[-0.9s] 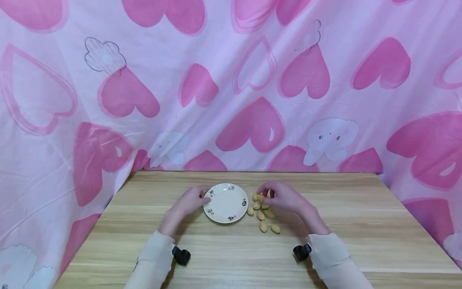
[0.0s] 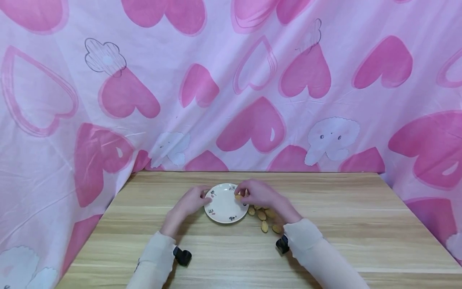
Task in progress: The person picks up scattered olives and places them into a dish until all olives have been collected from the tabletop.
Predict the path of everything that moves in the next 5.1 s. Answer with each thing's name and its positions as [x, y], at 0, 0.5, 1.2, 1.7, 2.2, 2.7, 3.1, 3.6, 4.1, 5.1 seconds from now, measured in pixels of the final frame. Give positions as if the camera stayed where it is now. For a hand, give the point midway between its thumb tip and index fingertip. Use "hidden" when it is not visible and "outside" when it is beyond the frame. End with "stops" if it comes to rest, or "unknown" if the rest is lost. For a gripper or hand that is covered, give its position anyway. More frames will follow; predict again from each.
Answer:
tan olive: [266, 205] [266, 205] [266, 205] [266, 205] [266, 205] [266, 205] [266, 205] [268, 205] [267, 203] [256, 198]
right hand: [238, 200] [233, 202] [236, 199] [248, 199] [255, 199] [264, 203] [266, 205] [269, 206] [268, 203] [257, 199]

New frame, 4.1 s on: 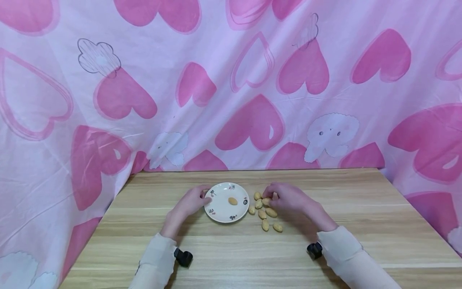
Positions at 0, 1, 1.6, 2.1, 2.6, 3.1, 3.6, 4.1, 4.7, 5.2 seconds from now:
tan olive: [266, 201] [256, 197] [244, 194] [237, 193] stops
right hand: [268, 202] [256, 198] [243, 197] [237, 195] [233, 196] [234, 195] [242, 193] [250, 195] [264, 194] [266, 195]

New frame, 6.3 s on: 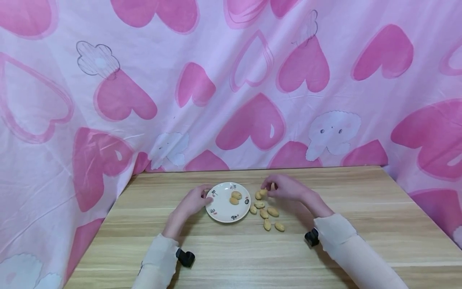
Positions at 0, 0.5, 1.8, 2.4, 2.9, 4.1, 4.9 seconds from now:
tan olive: [263, 193] [259, 191] [241, 200] stops
right hand: [266, 193] [261, 193] [242, 202] [241, 203] [246, 199] [258, 196] [257, 196]

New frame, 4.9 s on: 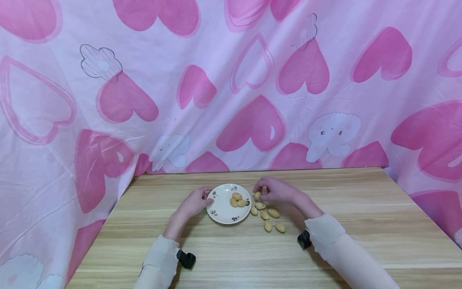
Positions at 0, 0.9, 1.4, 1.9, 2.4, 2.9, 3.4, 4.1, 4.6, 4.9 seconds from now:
tan olive: [257, 196] [247, 203] [243, 207] [239, 210] stops
right hand: [258, 197] [246, 207] [242, 211] [243, 210] [252, 205] [257, 204] [259, 205] [260, 207] [259, 205] [256, 203]

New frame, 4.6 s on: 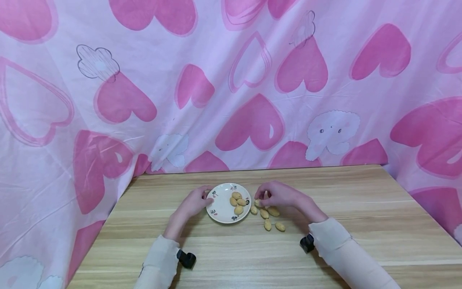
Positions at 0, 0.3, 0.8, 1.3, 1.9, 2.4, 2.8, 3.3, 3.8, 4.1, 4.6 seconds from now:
tan olive: [258, 203] [255, 201] [248, 201] [238, 203] [229, 206] stops
right hand: [258, 204] [256, 202] [248, 202] [237, 204] [228, 207] [228, 209] [233, 205] [245, 202] [250, 205] [252, 208] [254, 213]

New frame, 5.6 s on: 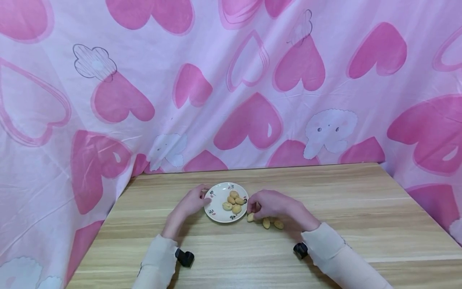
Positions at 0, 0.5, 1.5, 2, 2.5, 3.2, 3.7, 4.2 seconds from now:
tan olive: [250, 217] [250, 216] [228, 212] stops
right hand: [253, 219] [251, 218] [229, 213] [230, 213] [243, 206] [260, 205] [267, 210] [271, 213]

